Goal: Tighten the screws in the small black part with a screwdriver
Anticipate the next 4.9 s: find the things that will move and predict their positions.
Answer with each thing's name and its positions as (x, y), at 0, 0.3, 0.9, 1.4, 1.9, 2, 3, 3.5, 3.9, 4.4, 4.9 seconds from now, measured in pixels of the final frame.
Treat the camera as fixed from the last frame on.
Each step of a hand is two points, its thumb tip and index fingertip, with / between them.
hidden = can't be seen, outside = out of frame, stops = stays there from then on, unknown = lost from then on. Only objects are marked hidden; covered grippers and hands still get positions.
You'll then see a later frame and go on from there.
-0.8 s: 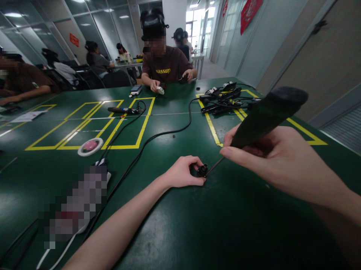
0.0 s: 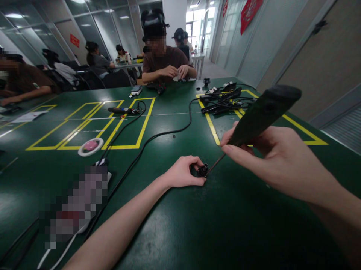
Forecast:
green and black screwdriver: (256, 120) (254, 120) (256, 119) (260, 120) (259, 122) (255, 121) (254, 119) (264, 120) (254, 119) (253, 120) (245, 119)
right hand: (218, 147)/(221, 149) (216, 147)/(218, 149) (213, 149)/(222, 143) (216, 148)/(223, 154) (212, 149)/(228, 150) (213, 148)/(224, 149) (220, 146)/(224, 144) (214, 142)/(227, 140) (212, 147)/(221, 146) (213, 148)/(219, 152) (216, 147)/(220, 148)

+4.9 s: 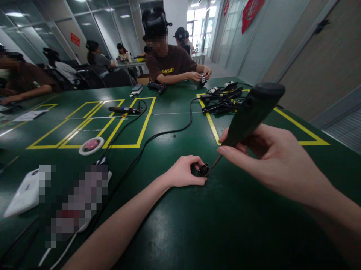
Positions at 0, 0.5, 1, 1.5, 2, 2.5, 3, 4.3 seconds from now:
green and black screwdriver: (246, 119) (252, 120) (272, 124) (266, 120) (251, 121) (252, 120) (254, 120) (252, 121)
right hand: (217, 147)/(221, 148) (221, 148)/(221, 151) (214, 144)/(229, 156) (218, 144)/(238, 155) (217, 148)/(219, 155) (218, 149)/(216, 156) (213, 150)/(219, 159) (214, 155)/(210, 143)

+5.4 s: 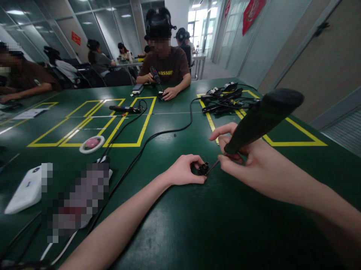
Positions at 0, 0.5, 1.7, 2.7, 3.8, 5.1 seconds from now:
green and black screwdriver: (255, 124) (259, 124) (252, 120) (246, 120) stops
right hand: (219, 157)/(209, 144) (221, 159)/(209, 145) (211, 149)/(210, 141) (215, 152)/(209, 139) (214, 150)/(210, 141) (210, 151)/(211, 140)

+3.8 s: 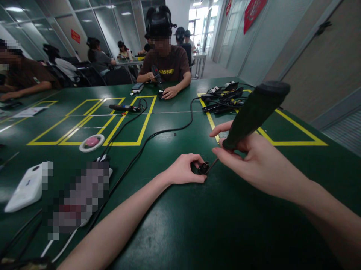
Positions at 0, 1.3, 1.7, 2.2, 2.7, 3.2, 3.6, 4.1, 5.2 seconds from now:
green and black screwdriver: (248, 119) (250, 119) (244, 118) (248, 121) (244, 121) (232, 122) (233, 122) (236, 120) (238, 119)
right hand: (214, 149)/(210, 140) (210, 150)/(211, 139) (213, 150)/(210, 139) (216, 153)/(210, 138) (218, 157)/(208, 141) (208, 151)/(217, 149) (209, 152)/(219, 155) (208, 152)/(211, 139) (214, 150)/(209, 132)

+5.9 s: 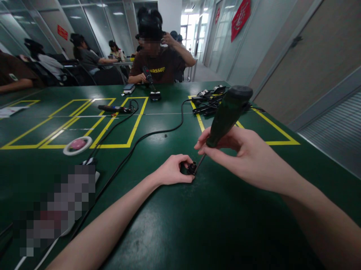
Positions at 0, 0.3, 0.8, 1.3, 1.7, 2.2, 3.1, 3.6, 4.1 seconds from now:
right hand: (201, 150)/(199, 143) (200, 148)/(199, 144) (203, 143)/(212, 147) (197, 148)/(205, 147) (201, 143)/(209, 140) (200, 144)/(203, 145) (210, 145)/(205, 133) (205, 142)/(203, 144) (201, 146)/(206, 147)

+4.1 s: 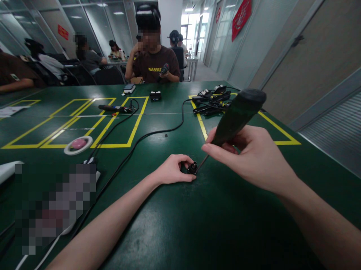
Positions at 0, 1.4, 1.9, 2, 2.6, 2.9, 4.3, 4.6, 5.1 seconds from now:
right hand: (203, 147)/(207, 148) (202, 148)/(205, 144) (207, 149)/(207, 151) (204, 146)/(207, 151) (211, 147)/(214, 146) (202, 145)/(210, 146) (206, 144)/(208, 143) (202, 143)/(210, 146) (208, 146)/(208, 147)

